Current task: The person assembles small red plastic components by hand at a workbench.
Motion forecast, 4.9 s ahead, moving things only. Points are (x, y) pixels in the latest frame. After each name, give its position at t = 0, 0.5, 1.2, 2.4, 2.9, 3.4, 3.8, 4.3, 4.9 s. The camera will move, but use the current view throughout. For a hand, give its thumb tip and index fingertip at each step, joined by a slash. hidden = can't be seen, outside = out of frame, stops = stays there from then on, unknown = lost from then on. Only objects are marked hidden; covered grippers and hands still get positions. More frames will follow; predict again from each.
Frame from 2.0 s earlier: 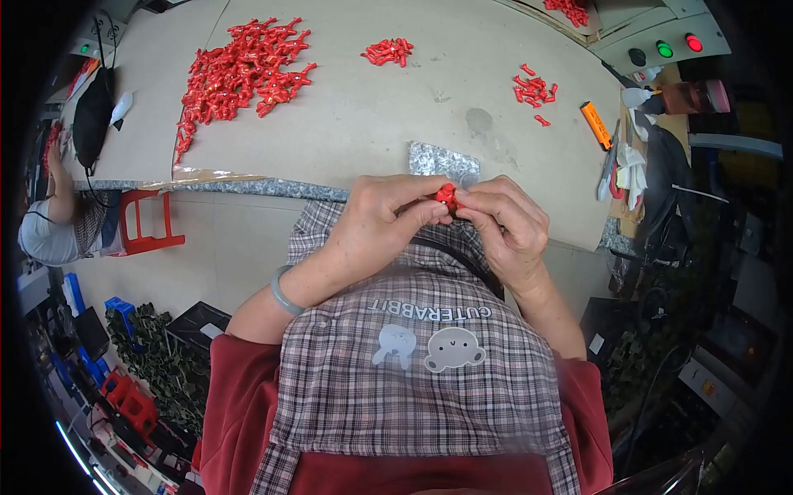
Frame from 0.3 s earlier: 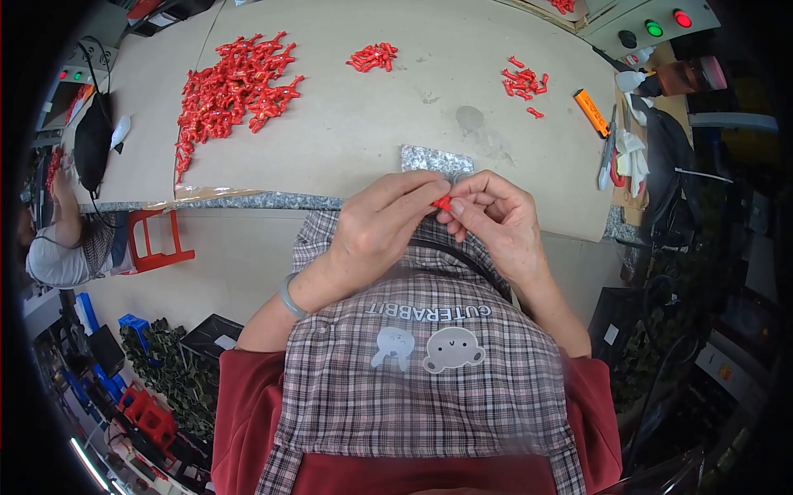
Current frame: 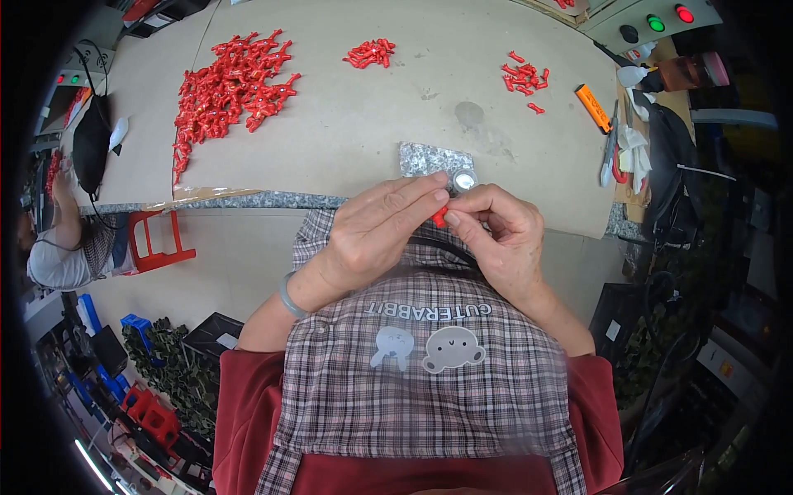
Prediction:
red plastic toy figure: (440, 217) (434, 212) (432, 210) (431, 205) (431, 191) (429, 184) (429, 190) (407, 175) (380, 167)
right hand: (448, 213)/(448, 210) (444, 210)/(446, 206) (442, 208)/(444, 204) (441, 204)/(443, 200) (459, 183)/(449, 176) (450, 197)/(447, 179) (446, 197)/(446, 188) (431, 176)/(426, 165) (405, 55)/(393, 40)

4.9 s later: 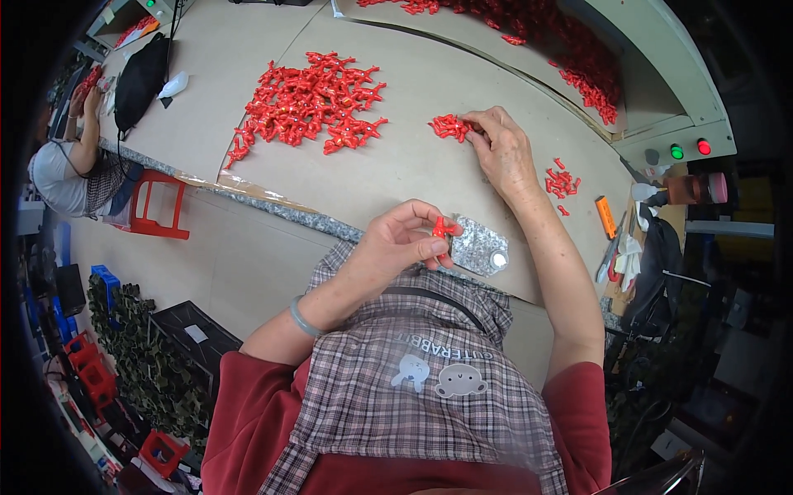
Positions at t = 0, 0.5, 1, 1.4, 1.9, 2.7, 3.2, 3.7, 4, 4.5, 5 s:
red plastic toy figure: (440, 230) (439, 231) (431, 222) (433, 215) (442, 238) (451, 236) (456, 240) (463, 245) (461, 244) (464, 251) (475, 256)
small red plastic limb: (472, 126) (493, 147) (490, 172) (487, 196) (473, 237) (510, 255) (506, 263) (502, 263) (505, 263) (512, 264) (513, 267)
left hand: (444, 241)/(445, 224) (445, 236)/(455, 222) (443, 227)/(447, 218) (456, 218)/(460, 210) (465, 241)/(465, 230) (451, 243)/(479, 209) (462, 250)/(474, 223) (464, 252)/(478, 242) (463, 249)/(474, 241) (468, 264)/(471, 244) (472, 265)/(483, 249)
right hand: (473, 135)/(469, 118) (497, 152)/(496, 143) (491, 156)/(493, 145) (496, 186)/(494, 188) (484, 239)/(487, 234) (516, 257)/(509, 247) (515, 264)/(512, 259) (513, 265)/(510, 258) (514, 267)/(513, 260) (518, 267)/(517, 260) (514, 275)/(511, 259)

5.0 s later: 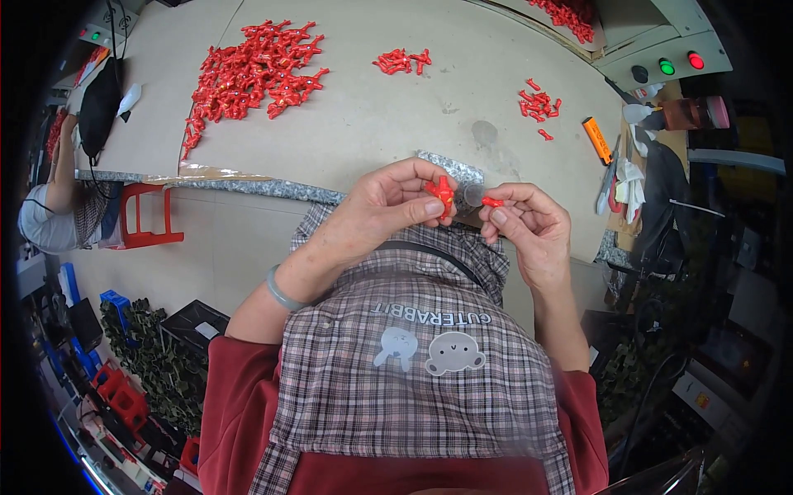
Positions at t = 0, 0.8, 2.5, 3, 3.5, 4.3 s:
red plastic toy figure: (442, 194) (453, 203) stops
small red plastic limb: (492, 202) (466, 213) stops
left hand: (439, 204)/(452, 185) (445, 212)/(462, 189) (447, 223)/(460, 194) (447, 220)/(461, 193) (446, 218)/(458, 192) (441, 215)/(452, 189)
right hand: (494, 211)/(488, 194) (471, 220)/(473, 208) (461, 214)/(468, 210) (460, 214)/(467, 210) (459, 212)/(466, 208) (458, 218)/(470, 198)

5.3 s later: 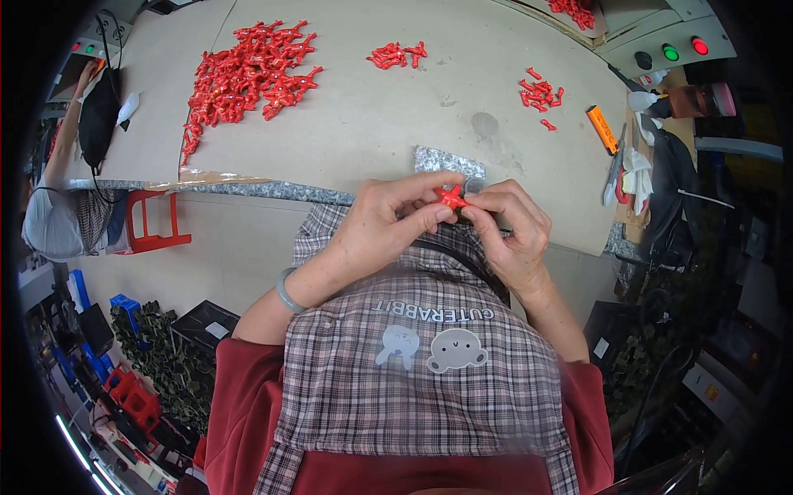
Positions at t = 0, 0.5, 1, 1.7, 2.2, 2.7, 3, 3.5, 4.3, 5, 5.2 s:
red plastic toy figure: (451, 198) (448, 194) (427, 181) (444, 184) (458, 185) (459, 189) (453, 191) (449, 197) (455, 197) (358, 110) (294, 41)
left hand: (447, 212)/(457, 177) (445, 213)/(438, 161) (427, 194)/(428, 173) (434, 184)/(450, 181) (450, 205)/(455, 173) (425, 176)/(442, 168) (441, 194)/(448, 185) (439, 199)/(446, 202) (430, 202)/(457, 168) (360, 118)/(352, 84) (295, 50)/(287, 30)
right hand: (464, 206)/(473, 199) (461, 208)/(473, 201) (491, 186)/(497, 178) (462, 208)/(471, 170) (475, 199)/(479, 190) (477, 202)/(479, 191) (471, 205)/(472, 193) (471, 207)/(471, 196) (478, 202)/(473, 191) (550, 169)/(544, 160) (548, 168)/(541, 160)

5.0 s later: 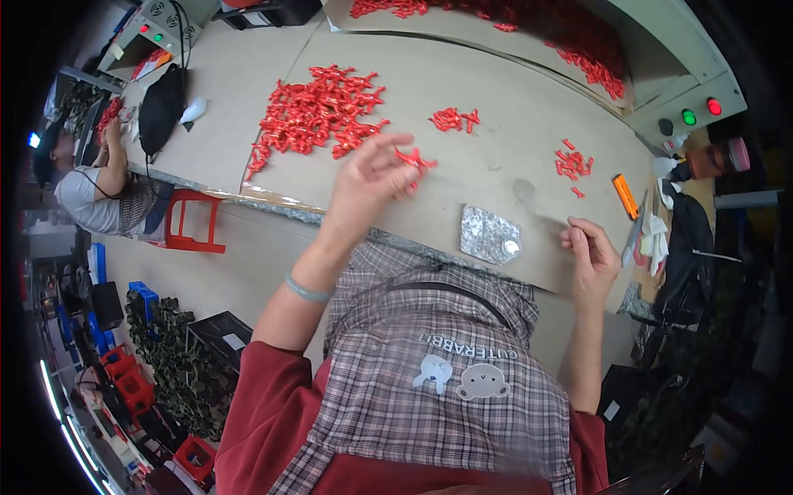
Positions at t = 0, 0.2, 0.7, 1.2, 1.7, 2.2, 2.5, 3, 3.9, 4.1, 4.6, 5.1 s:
red plastic toy figure: (415, 162) (362, 89) hidden hidden hidden hidden hidden hidden hidden hidden hidden hidden
left hand: (417, 170)/(412, 138) (363, 97)/(356, 77) (417, 157)/(424, 110) (488, 240)/(489, 184) (492, 252)/(490, 187) (486, 256)/(495, 209) (491, 258)/(496, 213) (493, 246)/(493, 204) (499, 245)/(498, 220) (499, 243)/(500, 219) (501, 251)/(503, 224) (498, 250)/(503, 221)
right hand: (574, 228)/(569, 220) (572, 227)/(566, 219) (562, 234)/(558, 223) (509, 262)/(519, 229) (499, 261)/(506, 233) (497, 264)/(496, 236) (497, 269)/(503, 243) (513, 264)/(517, 255) (514, 256)/(522, 258) (516, 253)/(521, 256) (517, 261)/(521, 265) (514, 262)/(523, 265)

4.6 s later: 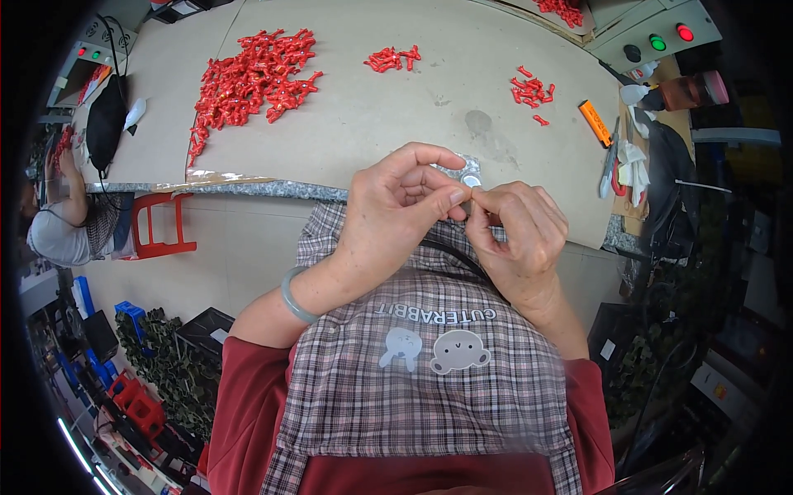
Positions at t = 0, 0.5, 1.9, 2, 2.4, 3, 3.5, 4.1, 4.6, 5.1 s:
left hand: (460, 190)/(460, 161) (456, 189)/(459, 157) (461, 188)/(459, 153) (461, 191)/(458, 156) (462, 183)/(457, 152) (460, 184)/(460, 154) (447, 179)/(448, 153) (381, 51)/(385, 42) (424, 3)/outside outside
right hand: (482, 200)/(485, 203) (478, 203)/(488, 204) (481, 195)/(488, 193) (480, 194)/(487, 192) (487, 183)/(492, 185) (467, 194)/(482, 185) (539, 145)/(536, 136) (542, 129)/(544, 124) (543, 138)/(546, 132) (539, 141)/(542, 136)

